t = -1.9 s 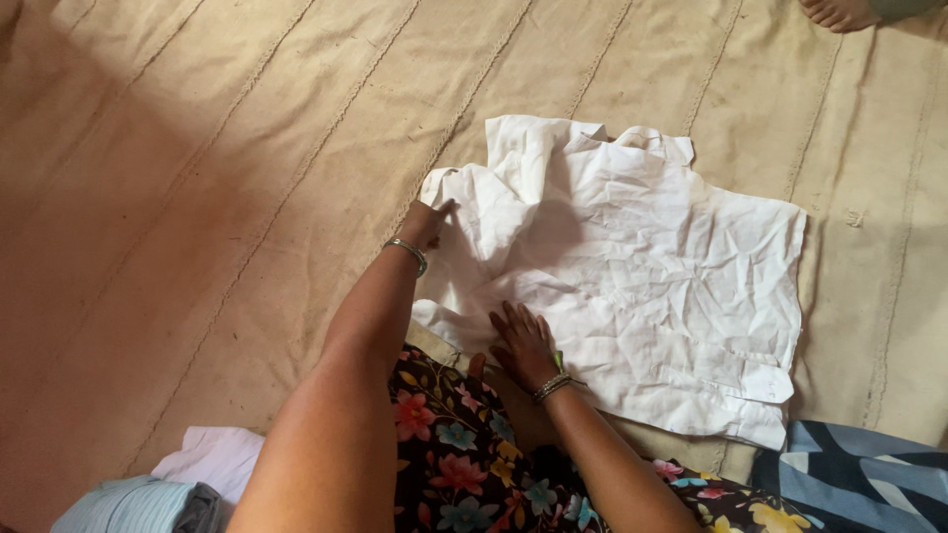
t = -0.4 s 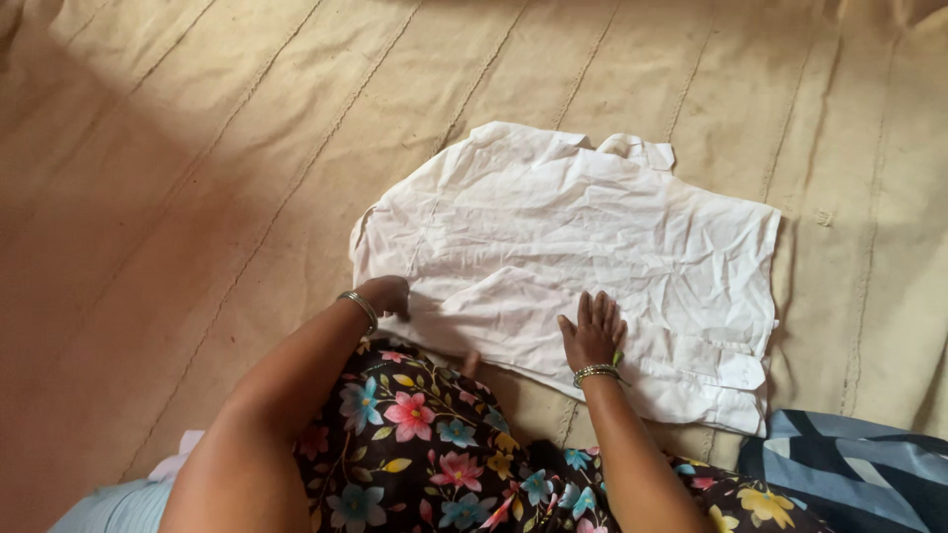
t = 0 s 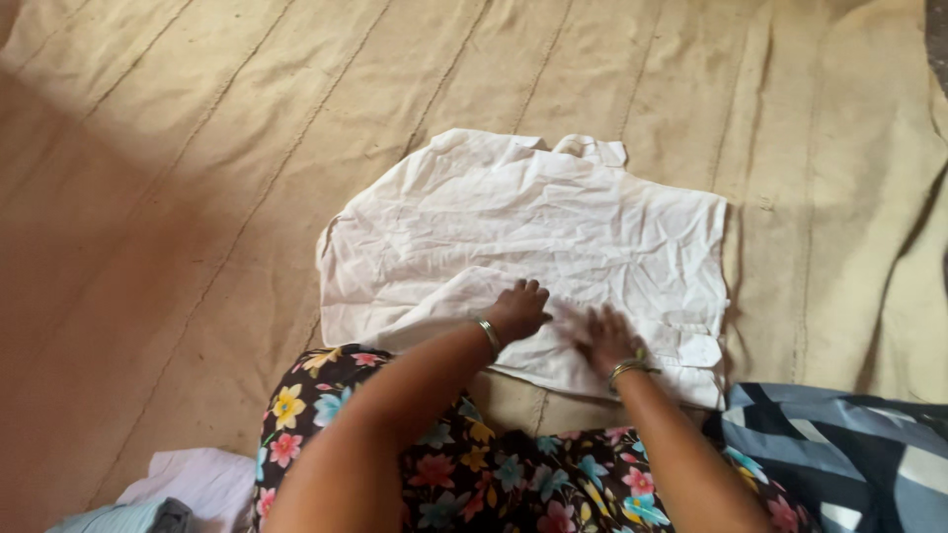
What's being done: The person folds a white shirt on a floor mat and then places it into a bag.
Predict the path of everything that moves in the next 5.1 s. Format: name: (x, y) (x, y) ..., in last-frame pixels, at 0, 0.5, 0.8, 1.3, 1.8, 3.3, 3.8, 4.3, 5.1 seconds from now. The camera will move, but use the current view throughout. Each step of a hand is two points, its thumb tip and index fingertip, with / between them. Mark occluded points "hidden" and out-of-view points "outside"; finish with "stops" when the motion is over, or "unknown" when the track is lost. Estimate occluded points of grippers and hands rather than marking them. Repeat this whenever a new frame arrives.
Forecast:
white shirt: (530, 264) (530, 264) (530, 264) (530, 264) (530, 264) (504, 285) (505, 280) (510, 289) (512, 284)
left hand: (547, 320)/(538, 298) (553, 320)/(537, 280) (550, 299)/(529, 263) (568, 297)/(549, 259) (572, 295)/(549, 256) (501, 198)/(500, 162) (461, 177)/(461, 188) (462, 268)/(448, 262) (526, 293)/(495, 287)
right hand: (572, 343)/(591, 309) (570, 325)/(595, 296) (641, 301)/(673, 286) (606, 282)/(634, 259) (595, 236)/(616, 213) (626, 313)/(616, 290) (673, 315)/(666, 306) (674, 351)/(667, 324) (582, 318)/(604, 285)

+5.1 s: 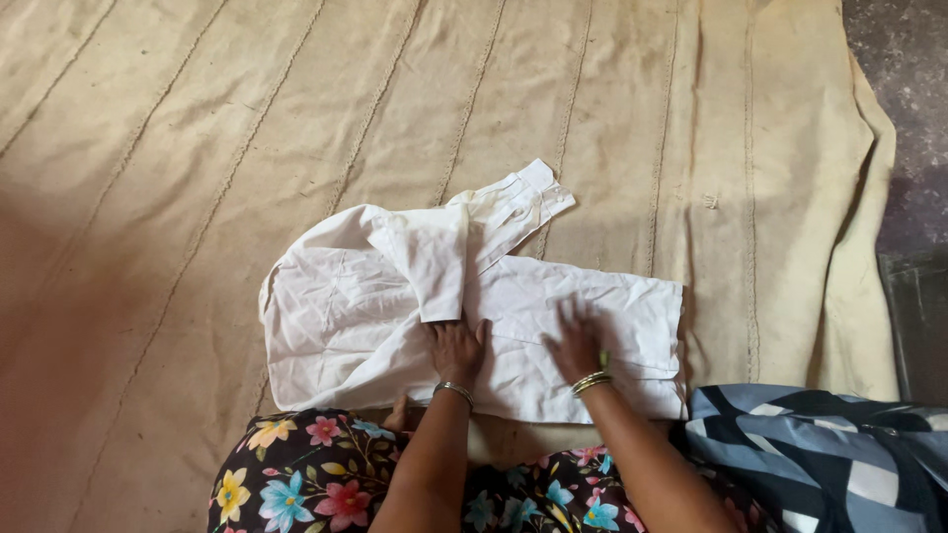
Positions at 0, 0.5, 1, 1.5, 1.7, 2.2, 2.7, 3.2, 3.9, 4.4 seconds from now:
white shirt: (471, 314) (468, 314) (476, 316) (474, 314) (479, 326) (476, 324) (476, 335) (471, 331) (473, 339) (464, 336)
left hand: (486, 322)/(455, 317) (489, 321)/(453, 303) (487, 318)/(452, 302) (477, 307)/(446, 296) (470, 302)/(446, 291) (481, 354)/(457, 346) (441, 269)/(427, 275) (408, 258)/(403, 269) (408, 269)/(396, 253) (378, 234)/(374, 241)
right hand: (545, 338)/(562, 303) (543, 233)/(550, 223) (524, 209)/(534, 198) (636, 274)/(634, 263) (666, 304)/(658, 293) (644, 342)/(649, 335) (652, 327)/(649, 330) (652, 318)/(651, 322) (653, 330)/(660, 338) (654, 332)/(674, 337)

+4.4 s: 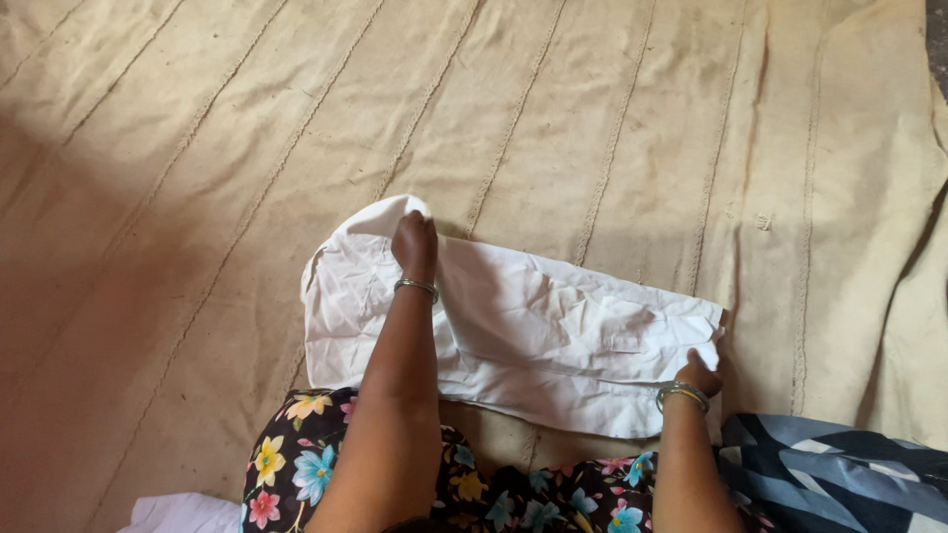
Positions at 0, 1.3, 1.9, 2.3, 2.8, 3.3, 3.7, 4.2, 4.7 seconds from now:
left hand: (426, 218)/(421, 225) (496, 292)/(504, 258) (514, 297)/(493, 265) (474, 269)/(451, 248) (484, 290)/(450, 271) (396, 243)/(418, 248) (402, 215)/(397, 222) (405, 220)/(407, 237) (383, 240)/(375, 244)
right hand: (694, 341)/(715, 349) (571, 332)/(597, 301) (550, 334)/(560, 304) (574, 325)/(595, 296) (483, 288)/(484, 271) (435, 264)/(432, 240) (443, 314)/(427, 289) (465, 306)/(456, 288) (475, 325)/(466, 317)

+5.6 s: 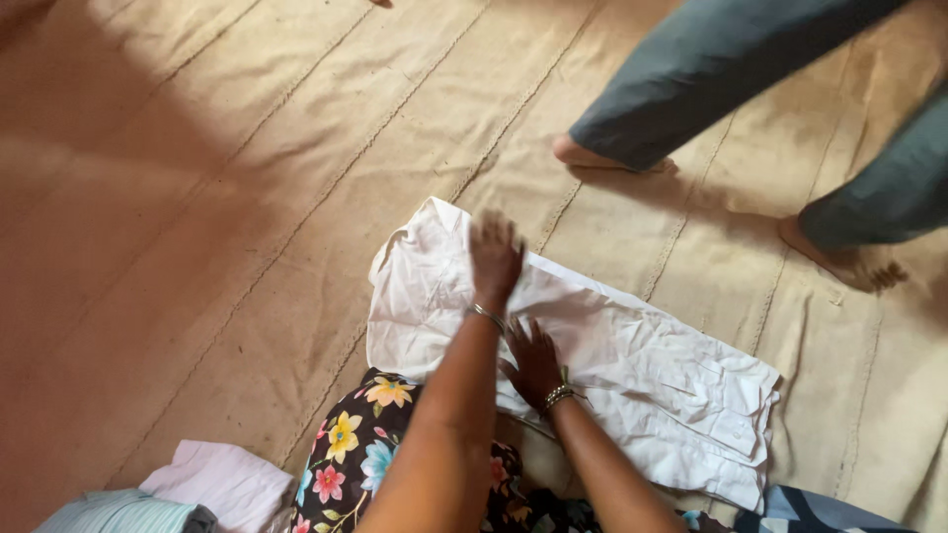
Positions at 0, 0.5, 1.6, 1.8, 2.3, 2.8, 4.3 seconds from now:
left hand: (517, 244)/(508, 226) (502, 266)/(470, 241) (539, 297)/(510, 264) (514, 280)/(477, 257) (594, 345)/(574, 304) (628, 394)/(628, 353) (649, 439)/(649, 387)
right hand: (502, 363)/(507, 328) (506, 362)/(513, 325) (620, 358)/(649, 338) (656, 361)/(691, 352) (661, 361)/(696, 350) (670, 409)/(704, 377) (730, 404)/(737, 399)

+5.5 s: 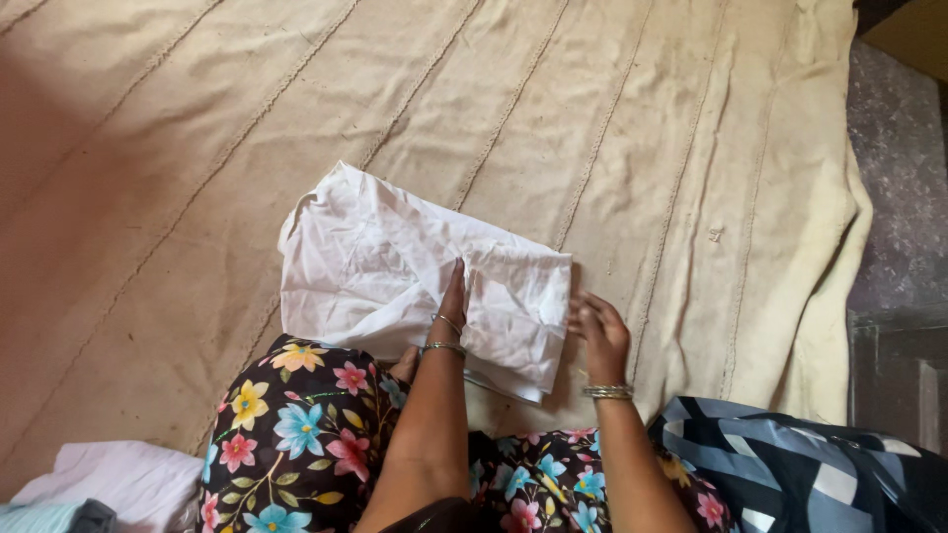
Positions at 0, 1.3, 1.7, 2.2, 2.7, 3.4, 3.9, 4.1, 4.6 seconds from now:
white shirt: (422, 281) (459, 296) (519, 314) (539, 334) (533, 331) (527, 316) (528, 319) (530, 324) (527, 335)
left hand: (460, 262)/(464, 260) (508, 304)/(482, 281) (535, 329)/(517, 311) (498, 339)/(492, 331) (508, 332)/(484, 337) (519, 336)/(508, 326) (492, 306)/(487, 307) (486, 329)/(461, 329) (431, 356)/(420, 340)
right hand: (577, 311)/(577, 295) (575, 326)/(582, 322) (625, 364)/(644, 363) (641, 385)/(674, 372) (542, 349)/(539, 332) (534, 316)/(539, 310) (514, 340)/(518, 324) stops

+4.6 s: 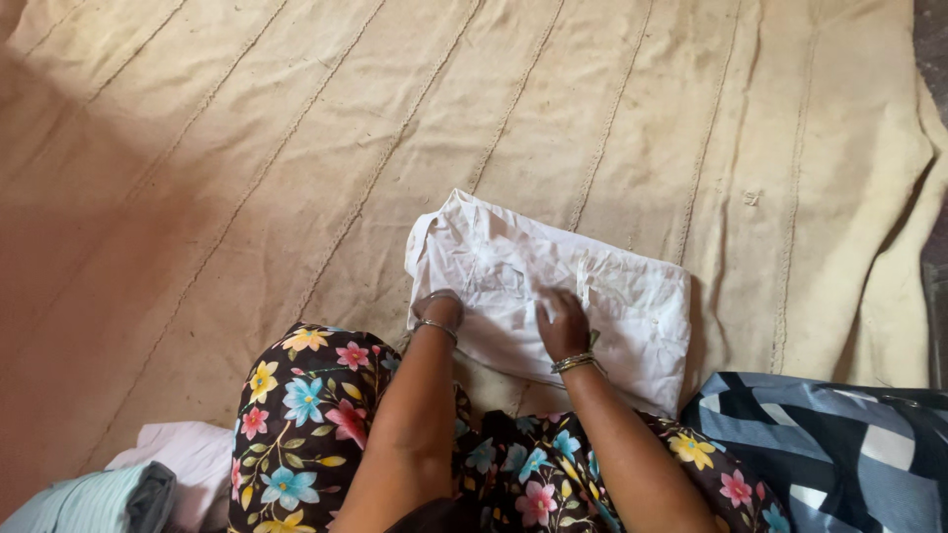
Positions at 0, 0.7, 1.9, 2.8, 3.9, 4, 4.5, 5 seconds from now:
left hand: (459, 330)/(450, 317) (541, 290)/(525, 256) (577, 335)/(571, 290) stops
right hand: (532, 309)/(537, 295) (619, 266)/(623, 251) (579, 274)/(598, 247) (595, 286)/(614, 257) (576, 286)/(586, 259) (583, 285)/(593, 256) (559, 287)/(568, 258) (593, 279)/(618, 253)

